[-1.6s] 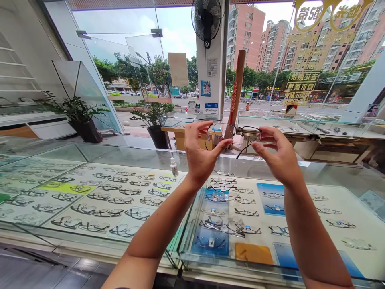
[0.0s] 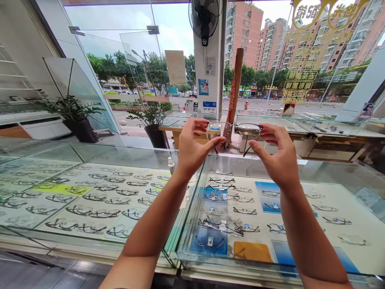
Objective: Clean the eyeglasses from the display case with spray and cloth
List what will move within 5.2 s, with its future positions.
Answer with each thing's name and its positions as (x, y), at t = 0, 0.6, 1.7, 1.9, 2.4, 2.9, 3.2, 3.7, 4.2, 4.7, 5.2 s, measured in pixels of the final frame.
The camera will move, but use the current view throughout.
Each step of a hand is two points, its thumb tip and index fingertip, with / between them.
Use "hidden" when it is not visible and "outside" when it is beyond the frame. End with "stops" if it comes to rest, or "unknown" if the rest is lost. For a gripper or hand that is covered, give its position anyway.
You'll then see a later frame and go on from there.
right hand: (251, 141)/(258, 126) (247, 143)/(255, 127) (254, 139)/(259, 121) (254, 138)/(259, 122) (253, 139)/(258, 125) (252, 139)/(257, 126) (252, 139)/(257, 126) (254, 140)/(260, 121) (254, 138)/(258, 121) (258, 136)/(262, 121) (266, 129)/(262, 124)

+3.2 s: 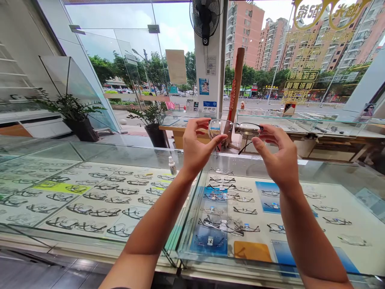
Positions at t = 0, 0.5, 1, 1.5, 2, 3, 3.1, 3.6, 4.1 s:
black-rimmed eyeglasses: (235, 128) (238, 125) (235, 127) (237, 125) (237, 128) (239, 130) (239, 130) (240, 130) (243, 140)
left hand: (227, 136)/(211, 121) (226, 136)/(211, 120) (229, 137)/(209, 122) (225, 136)/(210, 120) (230, 145)/(212, 123) (227, 141)/(214, 121) (228, 141)/(215, 122) (230, 141)/(218, 121) (237, 151)/(233, 126)
right hand: (254, 139)/(258, 126) (256, 140)/(262, 120) (255, 138)/(260, 121) (260, 136)/(264, 120) (267, 129)/(263, 124) (269, 131)/(264, 131) (269, 131)/(264, 132) (268, 132)/(264, 130) (251, 143)/(248, 144)

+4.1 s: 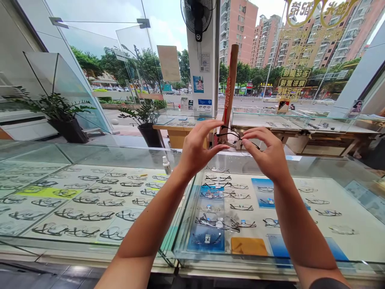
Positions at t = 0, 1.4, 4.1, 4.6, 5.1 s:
black-rimmed eyeglasses: (236, 138) (233, 135) (216, 209) stops
thin reddish-framed eyeglasses: (218, 170) (218, 170) (225, 181) (224, 181) (222, 178)
left hand: (231, 149)/(226, 124) (232, 142)/(231, 147) (221, 190)/(221, 189) (221, 191)/(221, 191) (222, 185)/(220, 186)
right hand: (244, 141)/(242, 142) (236, 143)/(231, 144) unknown

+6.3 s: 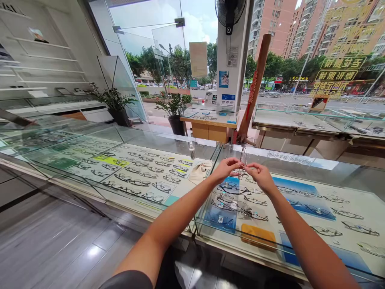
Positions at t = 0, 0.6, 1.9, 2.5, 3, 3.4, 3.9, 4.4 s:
left hand: (244, 164)/(241, 166) (241, 162)/(236, 164) (241, 162)/(238, 164) (235, 155)/(233, 157) (244, 167)/(240, 168) (240, 162)/(241, 162) (193, 142)/(190, 141) (197, 147)/(194, 146)
right hand: (245, 168)/(245, 170) (258, 161)/(258, 164) (253, 164)/(255, 168) (258, 162)/(261, 164) (241, 171)/(240, 165) (245, 167)/(244, 164) (250, 165)/(248, 166) (250, 165)/(247, 166)

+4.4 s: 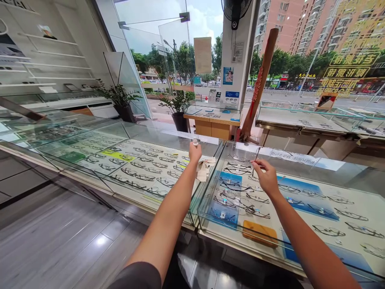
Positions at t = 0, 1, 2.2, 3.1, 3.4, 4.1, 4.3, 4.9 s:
thin reddish-framed eyeglasses: (247, 157) (247, 158) (254, 161) (247, 157) stops
small spray bottle: (196, 146) (231, 159) (239, 166) (200, 143) (195, 147) stops
left hand: (201, 143)/(198, 142) (231, 144)/(232, 164) (249, 164)/(238, 174) (205, 143)/(204, 142) (199, 148)/(197, 146) (201, 150)/(194, 145) (201, 140)/(189, 133) (210, 163)/(209, 159)

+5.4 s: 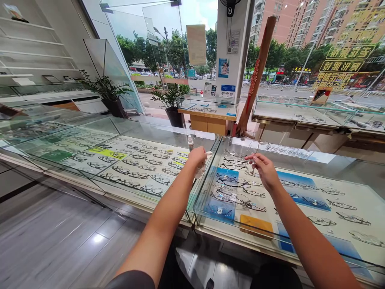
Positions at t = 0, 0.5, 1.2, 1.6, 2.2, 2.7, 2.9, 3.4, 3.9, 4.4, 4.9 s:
beige cleaning cloth: (202, 165) (202, 159) (206, 148) (227, 158) (241, 158) (240, 159) (239, 160) (241, 160) (241, 159) (241, 159) (244, 159)
left hand: (205, 157)/(205, 154) (207, 143)/(206, 146) (205, 130)/(204, 135) (226, 136)/(222, 141) (243, 150)/(240, 152) (246, 149)/(242, 152) (246, 151)/(241, 160) (245, 156)/(244, 152) (244, 158)/(242, 154) (246, 160)/(240, 156) (242, 157)/(241, 156)
right hand: (253, 157)/(249, 159) (253, 157)/(248, 159) (251, 158)/(246, 161) (248, 160)/(242, 162) (244, 160)/(239, 163) (243, 162)/(238, 165) (243, 163)/(238, 166) (243, 164)/(236, 168) (241, 164)/(235, 169) (242, 165)/(236, 170) (245, 164)/(240, 171)

